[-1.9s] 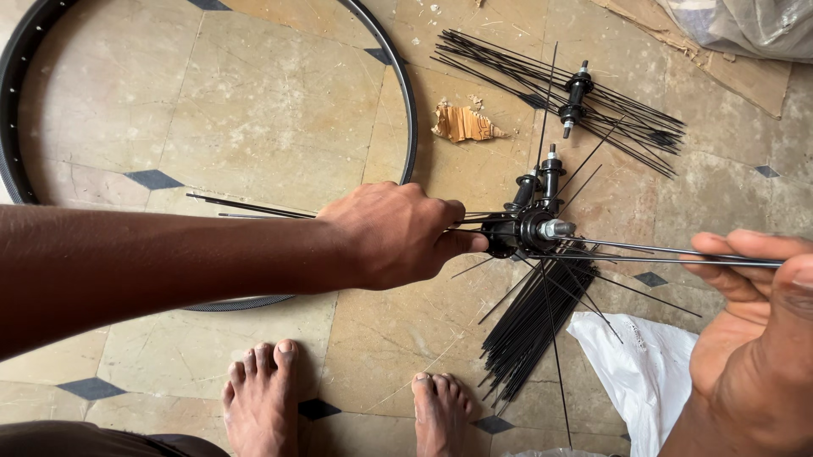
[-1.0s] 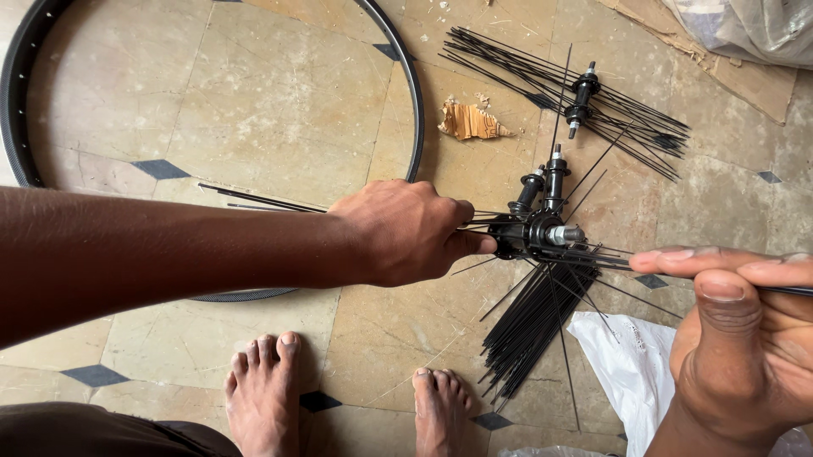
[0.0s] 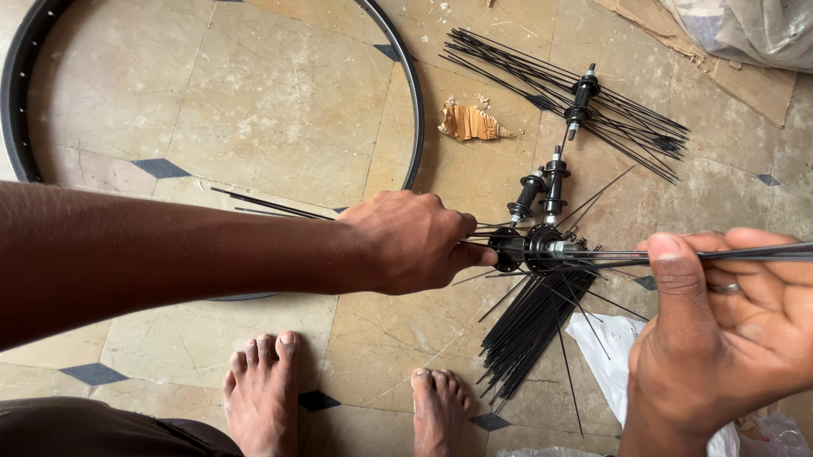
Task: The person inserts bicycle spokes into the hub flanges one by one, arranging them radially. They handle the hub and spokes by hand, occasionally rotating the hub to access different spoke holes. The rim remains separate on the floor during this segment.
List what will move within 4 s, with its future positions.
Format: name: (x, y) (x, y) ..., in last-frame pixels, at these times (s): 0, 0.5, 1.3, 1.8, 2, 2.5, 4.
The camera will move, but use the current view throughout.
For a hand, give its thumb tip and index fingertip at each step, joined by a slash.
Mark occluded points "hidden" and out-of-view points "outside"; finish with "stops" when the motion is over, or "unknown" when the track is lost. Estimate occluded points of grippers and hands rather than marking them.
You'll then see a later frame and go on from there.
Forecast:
black bicycle hub with threaded spokes: (527, 249) (522, 255) (498, 284) (511, 111) (454, 81) (410, 101) (361, 236)
small bunch of black spokes: (705, 255) (687, 289) (566, 348) hidden hidden hidden hidden
single black spoke: hidden hidden hidden (387, 292) (387, 292) (377, 319) (470, 343)
left hand: (268, 386)/(286, 339) (250, 401)/(267, 353) (207, 436)/(229, 387) (207, 442)/(218, 405) (210, 431)/(214, 403) (198, 415)/(201, 382) (308, 252)/(283, 253)
right hand: (665, 245)/(723, 246) (651, 285)/(719, 279) (547, 347)/(629, 310) unknown

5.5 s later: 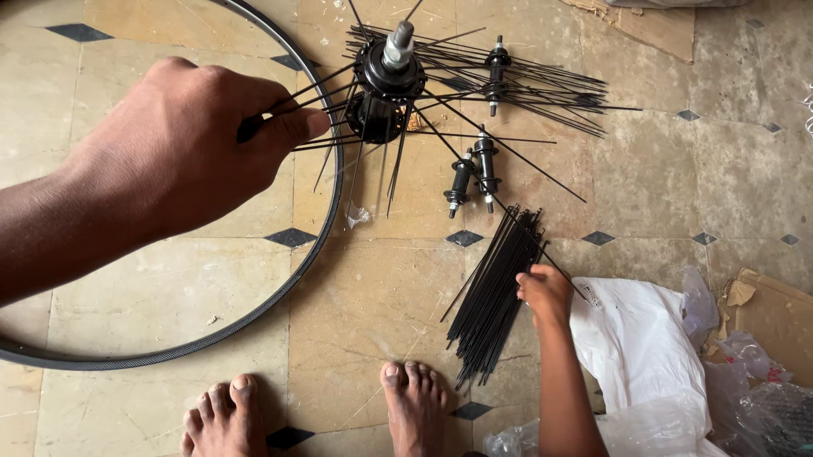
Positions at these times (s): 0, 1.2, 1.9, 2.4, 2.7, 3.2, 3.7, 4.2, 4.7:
black bicycle hub with threaded spokes: (384, 91) (483, 27) outside outside outside outside outside outside outside
small bunch of black spokes: (523, 282) (782, 29) outside outside outside outside outside outside outside
left hand: (307, 124)/(283, 138) (393, 42)/(340, 57) (384, 8)/(332, 35) outside/(311, 31) outside/(303, 32) outside/(289, 29) outside/(315, 8) outside/(290, 26) outside/(273, 33)
right hand: (512, 259)/(522, 252) (763, 53)/(758, 52) outside outside outside/(782, 25) outside/(786, 36) outside outside unknown

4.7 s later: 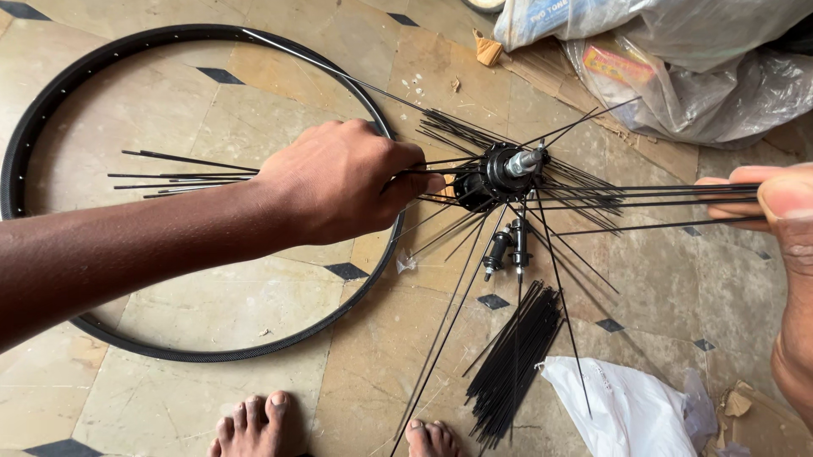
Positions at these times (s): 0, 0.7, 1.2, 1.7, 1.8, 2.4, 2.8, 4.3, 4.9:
black bicycle hub with threaded spokes: (497, 175) (505, 171) (514, 193) (496, 199) (480, 206) (457, 220) (463, 219) (447, 251) (457, 254)
small bunch of black spokes: (699, 201) (721, 240) (710, 234) (716, 295) (733, 302) (687, 216) (677, 202) (649, 182) (661, 189)
left hand: (437, 182)/(401, 194) (438, 182)/(406, 189) (448, 202)/(414, 209) (426, 195)/(386, 193) (424, 173)/(382, 170) (436, 173)/(359, 173) (434, 170)/(366, 173) (424, 188)/(412, 180) (425, 191)/(411, 183)
right hand: (783, 188)/(745, 190) (755, 259)/(716, 249) (690, 235)/(679, 230) (682, 250)/(669, 218) (676, 246)/(664, 215) (682, 188)/(670, 159) (685, 147)/(671, 119) (404, 427)/(404, 400) (578, 256)/(573, 199)

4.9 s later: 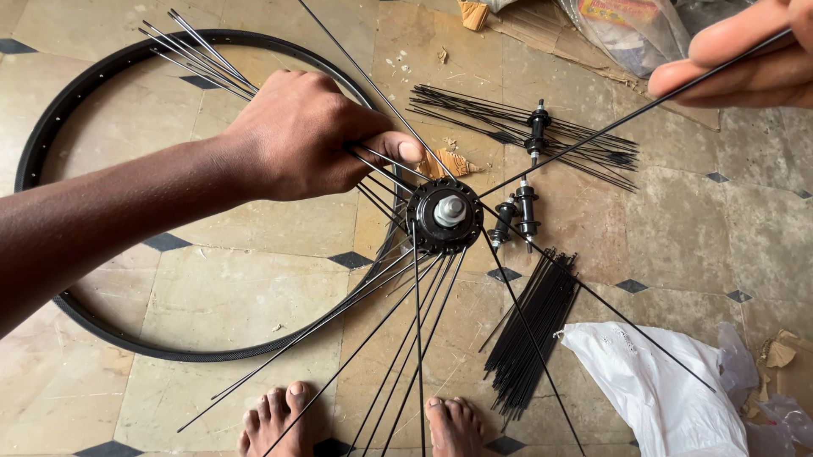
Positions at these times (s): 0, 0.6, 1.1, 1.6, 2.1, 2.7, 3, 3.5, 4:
black bicycle hub with threaded spokes: (446, 216) (452, 213) (448, 199) (427, 215) (376, 178) (255, 135) (167, 138) (262, 150) (264, 175)
small bunch of black spokes: hidden hidden hidden hidden hidden hidden hidden (455, 308) (482, 323)
left hand: (401, 152)/(389, 147) (413, 152)/(368, 142) (370, 76)/outside (435, 226)/(427, 177) (372, 217)/(385, 161) (259, 181)/(262, 131) (175, 165)/(184, 119) (257, 173)/(278, 142) (253, 190)/(291, 161)
right hand: (565, 197)/(553, 136) (559, 194)/(517, 90) (437, 182)/(440, 168) (400, 171)/(415, 160) (443, 159)/(442, 163) (387, 200)/(399, 178) (418, 212)/(436, 170) (434, 296)/(465, 293) (470, 309)/(474, 312)

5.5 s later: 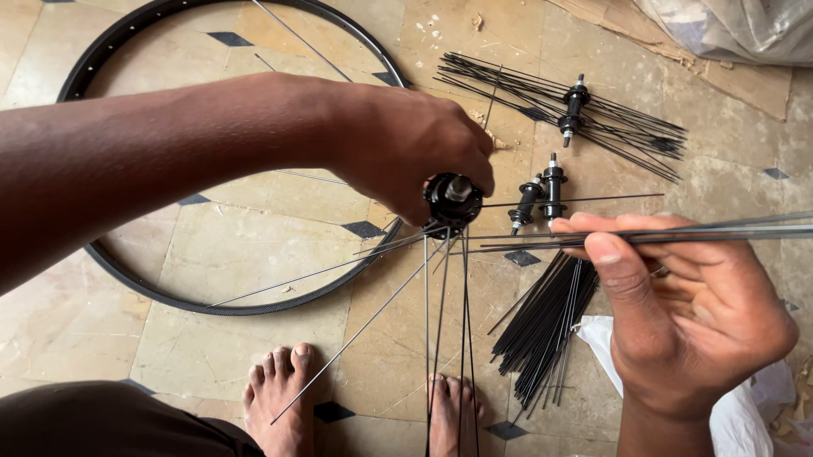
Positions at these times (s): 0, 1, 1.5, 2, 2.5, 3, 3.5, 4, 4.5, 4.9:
black bicycle hub with threaded spokes: (452, 202) (449, 205) (453, 203) (468, 193) (473, 188) (471, 190) (473, 193) (478, 205) (474, 214) (469, 217)
small bunch of black spokes: (648, 236) (606, 212) (617, 219) (614, 193) (618, 183) (610, 175) (590, 202) (597, 269) (744, 325) (728, 273)
left hand: (424, 212)/(460, 197) (425, 225)/(456, 202) (427, 222)/(458, 200) (441, 209)/(466, 189) (451, 207)/(480, 186) (451, 208)/(476, 190) (449, 212)/(484, 191) (450, 219)/(486, 202) (449, 230)/(473, 210) (443, 235)/(470, 214)
right hand: (600, 228)/(620, 221) (553, 218)/(573, 202) (550, 224)/(559, 213) (570, 190)/(581, 183) (577, 191)/(593, 171) (551, 195)/(563, 174) (506, 228)/(513, 212) (531, 306)/(521, 301) (793, 357)/(772, 356) (790, 292)/(749, 290)

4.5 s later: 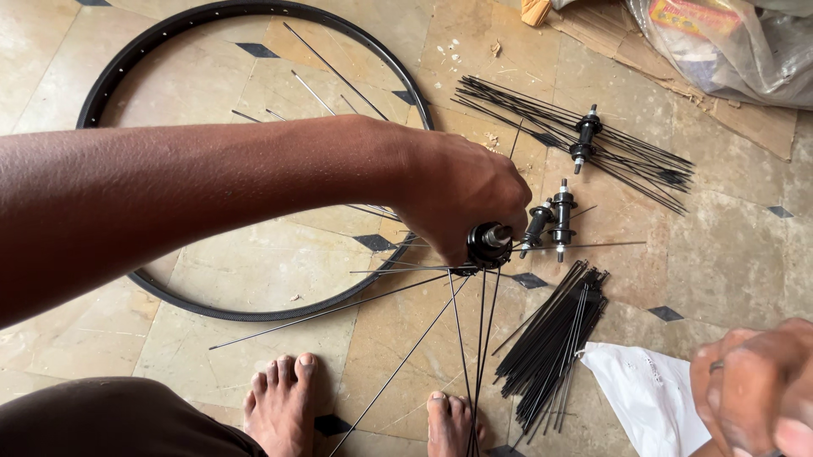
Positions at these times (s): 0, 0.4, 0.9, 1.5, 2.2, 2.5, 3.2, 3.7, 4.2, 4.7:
black bicycle hub with threaded spokes: (489, 246) (484, 249) (480, 243) (482, 238) (481, 240) (479, 241) (489, 235) (517, 219) (533, 207) (530, 211)
small bunch of black spokes: (743, 374) (728, 320) (708, 298) (701, 335) (695, 329) (694, 327) (735, 314) (788, 282) (811, 274) (809, 273)
left hand: (464, 260)/(487, 243) (458, 265)/(484, 246) (462, 255)/(489, 245) (462, 249)/(510, 241) (464, 251)/(513, 244) (462, 251)/(511, 243) (467, 242)/(514, 244) (491, 221)/(560, 220) (506, 212)/(571, 209) (502, 215)/(572, 212)
right hand: (789, 409)/(769, 406) (786, 343)/(747, 338) (753, 288)/(708, 300) (714, 317)/(685, 316) (700, 305)/(678, 307) (696, 302)/(673, 309) (716, 298)/(687, 289) (754, 264)/(728, 261) (774, 256)/(743, 254) (772, 250)/(741, 245)

